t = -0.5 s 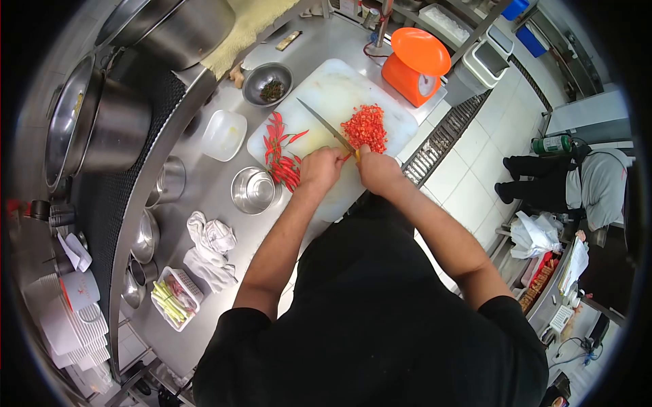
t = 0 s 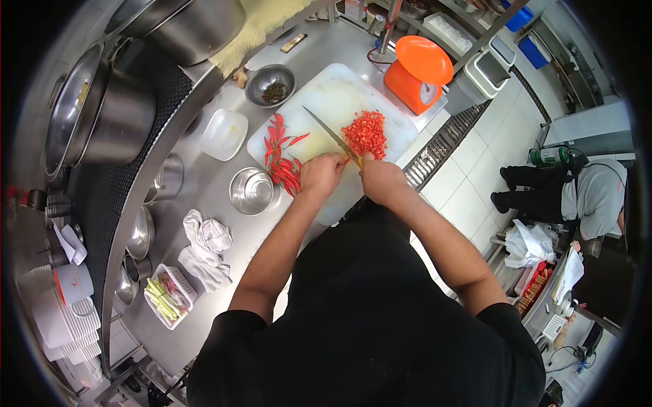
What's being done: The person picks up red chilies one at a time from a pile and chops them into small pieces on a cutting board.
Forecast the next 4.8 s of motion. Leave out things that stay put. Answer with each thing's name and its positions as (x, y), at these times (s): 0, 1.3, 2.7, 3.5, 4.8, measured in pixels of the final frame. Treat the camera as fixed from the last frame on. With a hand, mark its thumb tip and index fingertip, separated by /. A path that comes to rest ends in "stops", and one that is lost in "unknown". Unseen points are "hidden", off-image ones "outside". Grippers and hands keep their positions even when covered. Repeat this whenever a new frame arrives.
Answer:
left hand: (341, 166)/(338, 165) (343, 164)/(342, 160) (337, 167)/(335, 167) (337, 166)/(336, 165) (296, 130)/(296, 122)

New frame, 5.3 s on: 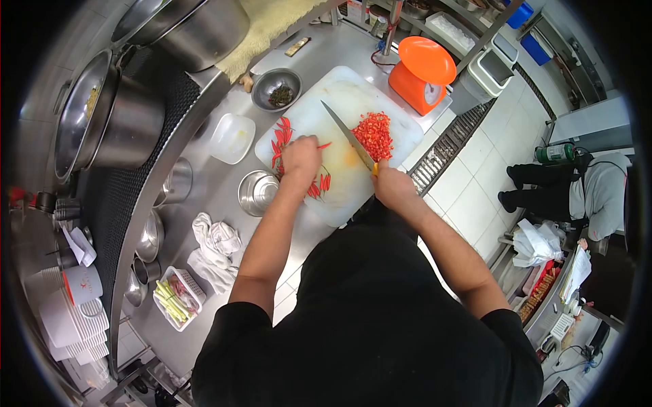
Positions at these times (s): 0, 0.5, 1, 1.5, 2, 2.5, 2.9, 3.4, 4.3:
knife with yellow handle: (354, 140) (345, 142) (341, 138) (340, 138) (338, 140) (340, 143) (339, 143) stops
red chili: (323, 147) (347, 162) stops
left hand: (318, 150)/(314, 148) (342, 166)/(340, 164) (341, 167)/(339, 164) (344, 169)/(342, 166) (345, 170)/(344, 165) (345, 172)/(344, 166) (342, 173)/(342, 167) stops
right hand: (374, 177)/(385, 173) (371, 177)/(381, 171) (368, 172)/(377, 166) (367, 177)/(375, 172) (367, 178)/(375, 172) (367, 181)/(375, 174) (366, 180)/(374, 173) stops

